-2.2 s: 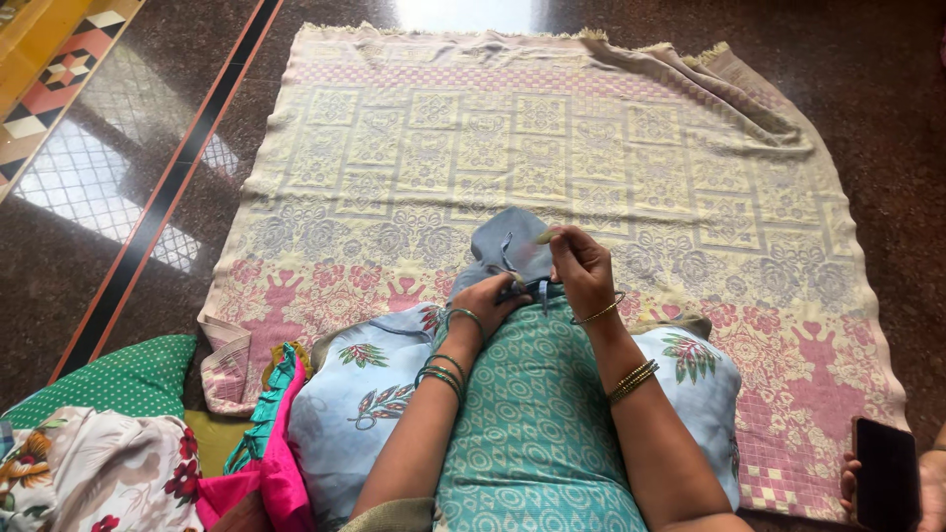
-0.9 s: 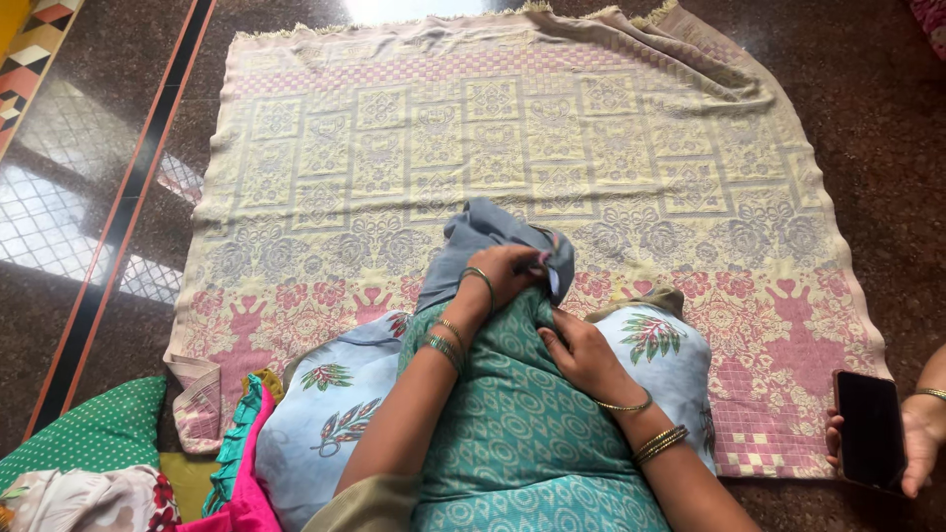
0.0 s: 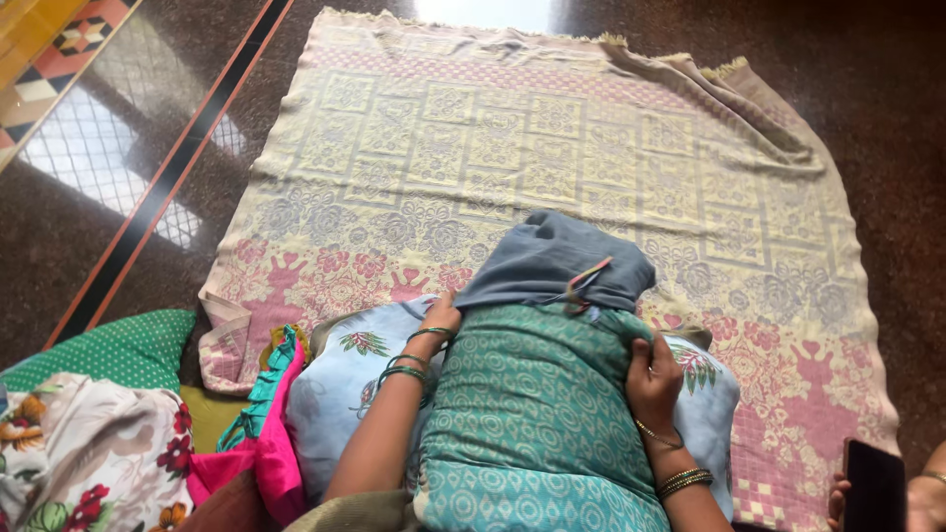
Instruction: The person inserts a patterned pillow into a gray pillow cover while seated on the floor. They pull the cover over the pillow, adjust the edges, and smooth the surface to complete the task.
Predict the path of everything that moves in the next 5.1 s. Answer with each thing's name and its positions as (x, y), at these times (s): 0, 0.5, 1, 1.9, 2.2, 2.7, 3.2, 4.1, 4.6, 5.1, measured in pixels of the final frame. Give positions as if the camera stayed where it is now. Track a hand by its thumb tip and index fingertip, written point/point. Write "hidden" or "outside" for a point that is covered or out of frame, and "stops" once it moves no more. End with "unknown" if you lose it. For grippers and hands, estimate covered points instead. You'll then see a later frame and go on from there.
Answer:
teal patterned pillow: (540, 414) (522, 401) (527, 401) (522, 416) (523, 416) (534, 433) (543, 416) (579, 404) (505, 397) (500, 392)
blue-gray pillow cover: (554, 266) (499, 258) (503, 254) (482, 264) (489, 264) (493, 277) (495, 268) (554, 160) (497, 247) (486, 239)
left hand: (452, 308)/(458, 285) (446, 300)/(443, 281) (453, 289)/(452, 285) (445, 344)/(437, 335) (430, 322)/(427, 310) (449, 368)/(451, 353) (514, 310)/(501, 297) (460, 270)/(469, 261) (409, 265)/(417, 266) (431, 271)/(434, 270)
right hand: (637, 338)/(642, 324) (434, 343)/(478, 314) (444, 313)/(463, 320) (478, 290)/(493, 298) (459, 351)/(459, 317) (475, 363)/(487, 358) (590, 326)/(595, 335) (494, 276)/(503, 269) (431, 296)/(440, 288) (436, 303)/(440, 295)

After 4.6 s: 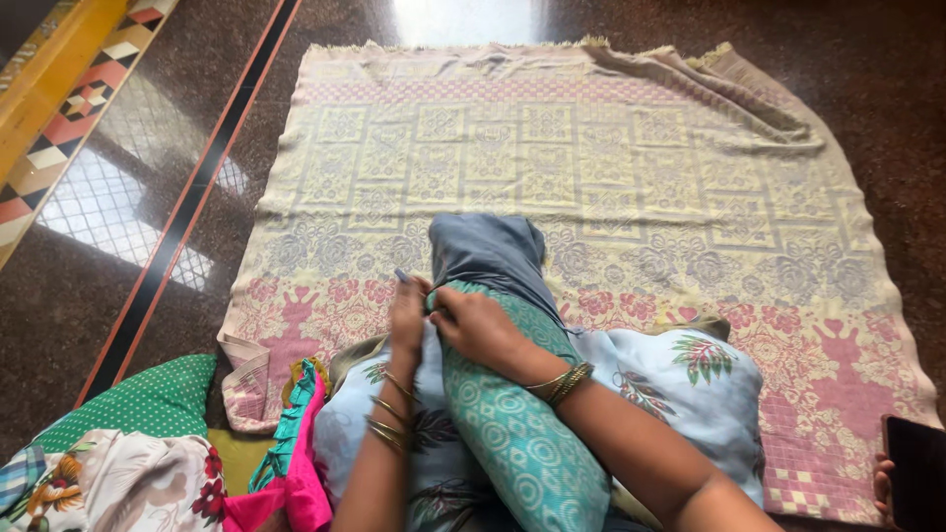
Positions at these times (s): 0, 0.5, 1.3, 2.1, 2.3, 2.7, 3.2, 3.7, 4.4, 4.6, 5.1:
teal patterned pillow: (517, 406) (513, 403) (525, 372) (546, 378) (548, 380) (545, 379) (635, 384) (629, 384) (617, 390) (612, 385) (620, 379)
blue-gray pillow cover: (492, 254) (480, 248) (459, 238) (483, 242) (490, 241) (502, 238) (528, 222) (551, 246) (546, 252) (545, 248) (551, 242)
left hand: (407, 283)/(415, 283) (429, 287)/(432, 285) (471, 311)/(474, 296) (500, 305)/(483, 286) (498, 297)/(463, 278) (512, 298)/(496, 287) (593, 280)/(582, 266) (523, 289)/(524, 279) (508, 321)/(503, 312) (516, 316)/(506, 309) (562, 300)/(576, 276)
right hand: (433, 315)/(440, 305) (438, 321)/(441, 313) (488, 267)/(488, 261) (539, 278)/(537, 271) (559, 290)/(558, 282) (577, 323)/(565, 292) (665, 305)/(645, 290) (775, 295)/(759, 272) (538, 360)/(536, 310) (548, 355)/(547, 313) (569, 318)/(579, 309)

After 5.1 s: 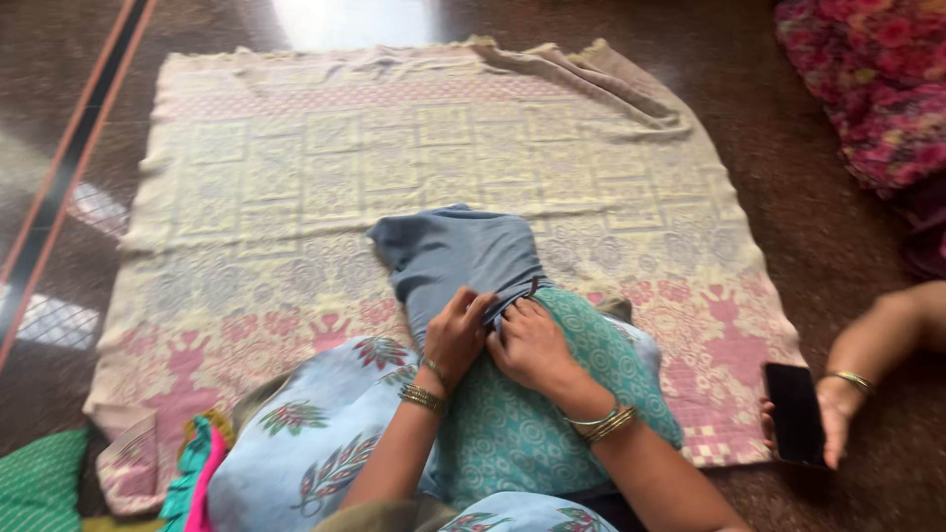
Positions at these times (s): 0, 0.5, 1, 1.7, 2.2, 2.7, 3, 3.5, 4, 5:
teal patterned pillow: (547, 392) (528, 402) (526, 389) (469, 434) (486, 444) (503, 435) (518, 438) (496, 425) (560, 429) (477, 425)
blue-gray pillow cover: (463, 262) (464, 271) (455, 269) (410, 296) (395, 317) (410, 301) (413, 305) (392, 281) (455, 210) (447, 278)
left hand: (482, 318)/(492, 293) (413, 365)/(397, 339) (406, 351)/(405, 328) (364, 375)/(356, 362) (387, 397)/(381, 384) (434, 349)/(446, 329) (506, 304)/(509, 303) (419, 324)/(424, 301) (407, 307)/(391, 295) (378, 360)/(370, 344)
right hand: (490, 338)/(500, 325) (538, 298)/(548, 288) (562, 300)/(577, 299) (490, 363)/(488, 332) (406, 439)/(412, 413) (550, 349)/(557, 345) (546, 352)/(554, 350) (511, 396)/(522, 311) (506, 392)/(489, 321) (388, 396)/(387, 383)

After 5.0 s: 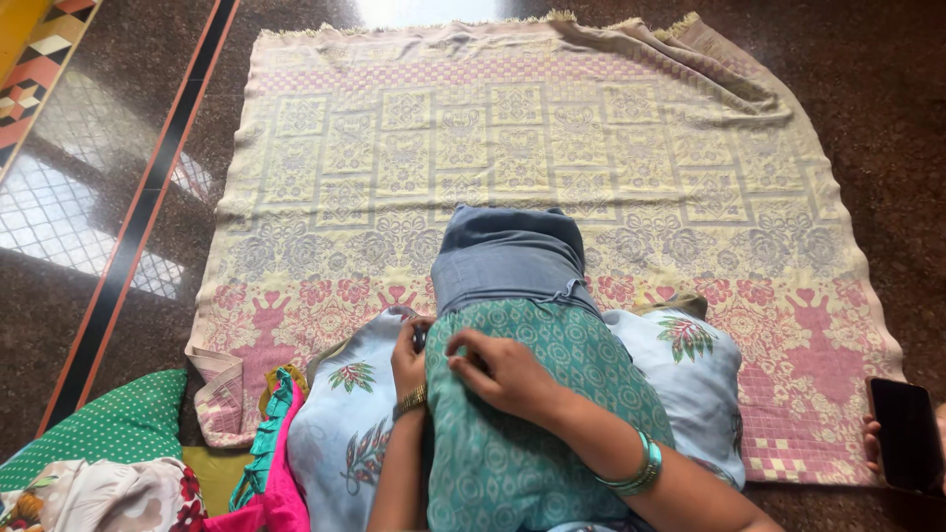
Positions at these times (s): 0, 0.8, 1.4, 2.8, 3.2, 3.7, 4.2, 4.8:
teal patterned pillow: (532, 406) (522, 433) (525, 455) (542, 454) (553, 442) (556, 360) (545, 405) (519, 429)
blue-gray pillow cover: (510, 263) (495, 284) (503, 298) (513, 297) (508, 291) (520, 208) (480, 282) (484, 285)
left hand: (439, 336)/(433, 320) (451, 363)/(438, 349) (466, 374)/(473, 351) (542, 376)/(573, 341) (569, 357)/(583, 340) (473, 334)/(475, 315) (435, 398)/(421, 381) (490, 369)/(487, 340)
right hand: (452, 365)/(452, 354) (530, 322)/(523, 304) (501, 430)/(498, 421) (643, 484)/(641, 485) (619, 453)/(635, 409) (536, 429)/(518, 356) (454, 491)/(432, 436) (548, 411)/(557, 360)

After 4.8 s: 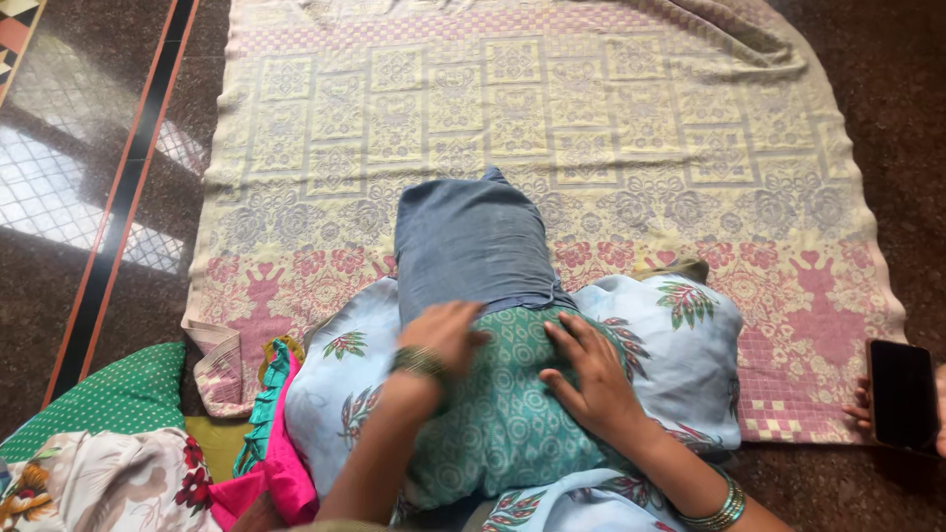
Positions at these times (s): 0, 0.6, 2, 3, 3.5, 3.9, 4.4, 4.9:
teal patterned pillow: (510, 392) (502, 415) (547, 389) (532, 388) (556, 372) (554, 347) (556, 283) (507, 321)
blue-gray pillow cover: (473, 248) (471, 262) (495, 241) (507, 248) (502, 246) (496, 223) (484, 214) (478, 228)
left hand: (482, 334)/(479, 305) (556, 307)/(541, 305) (536, 331)/(517, 304) (453, 338)/(459, 308) (440, 337)/(440, 312) (477, 253)/(481, 237) (450, 264)/(435, 263) (449, 321)/(466, 333)
right hand: (540, 373)/(548, 322) (527, 380)/(522, 359) (585, 316)/(580, 305) (599, 334)/(606, 312) (501, 448)/(465, 398) (510, 408)/(471, 358) (574, 311)/(595, 260) (504, 354)/(506, 304)

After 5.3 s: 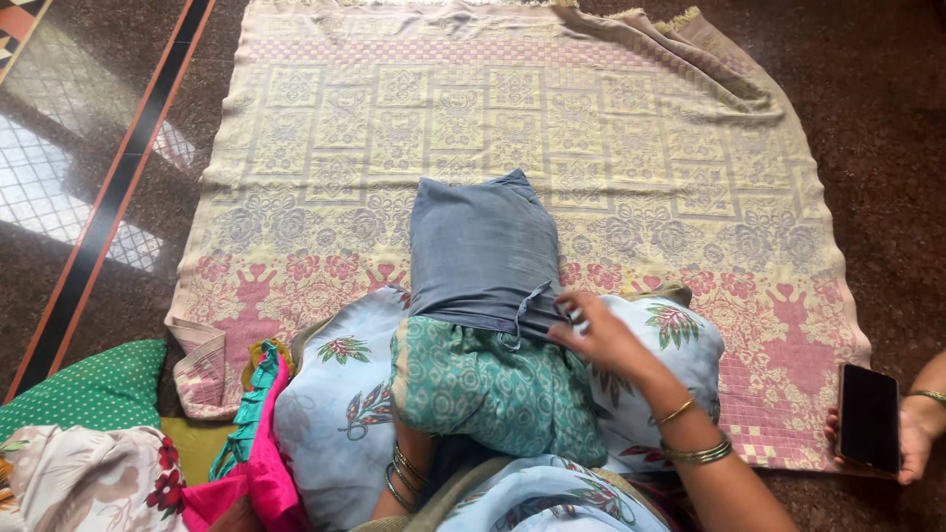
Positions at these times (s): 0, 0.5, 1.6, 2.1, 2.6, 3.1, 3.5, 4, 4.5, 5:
teal patterned pillow: (495, 381) (489, 382) (449, 338) (424, 302) (421, 303) (438, 306) (453, 319) (496, 360) (538, 359) (543, 378)
blue-gray pillow cover: (483, 254) (489, 254) (587, 265) (547, 263) (549, 262) (555, 254) (560, 250) (514, 210) (500, 251) (511, 246)
left hand: (443, 391)/(421, 364) (470, 417)/(451, 399) (463, 382)/(435, 336) (409, 306)/(364, 288) (410, 304)/(362, 287) (419, 317)/(376, 294) (455, 356)/(427, 309) (509, 385)/(483, 316) (535, 316)/(507, 286) (562, 343)/(528, 293)
right hand: (550, 334)/(557, 300) (569, 304)/(564, 288) (495, 273)/(490, 270) (490, 362)/(474, 330) (470, 371)/(478, 364) (494, 317)/(513, 318) (536, 291)/(540, 282) (512, 282)/(517, 283) (461, 469)/(457, 455) (532, 305)/(539, 266)

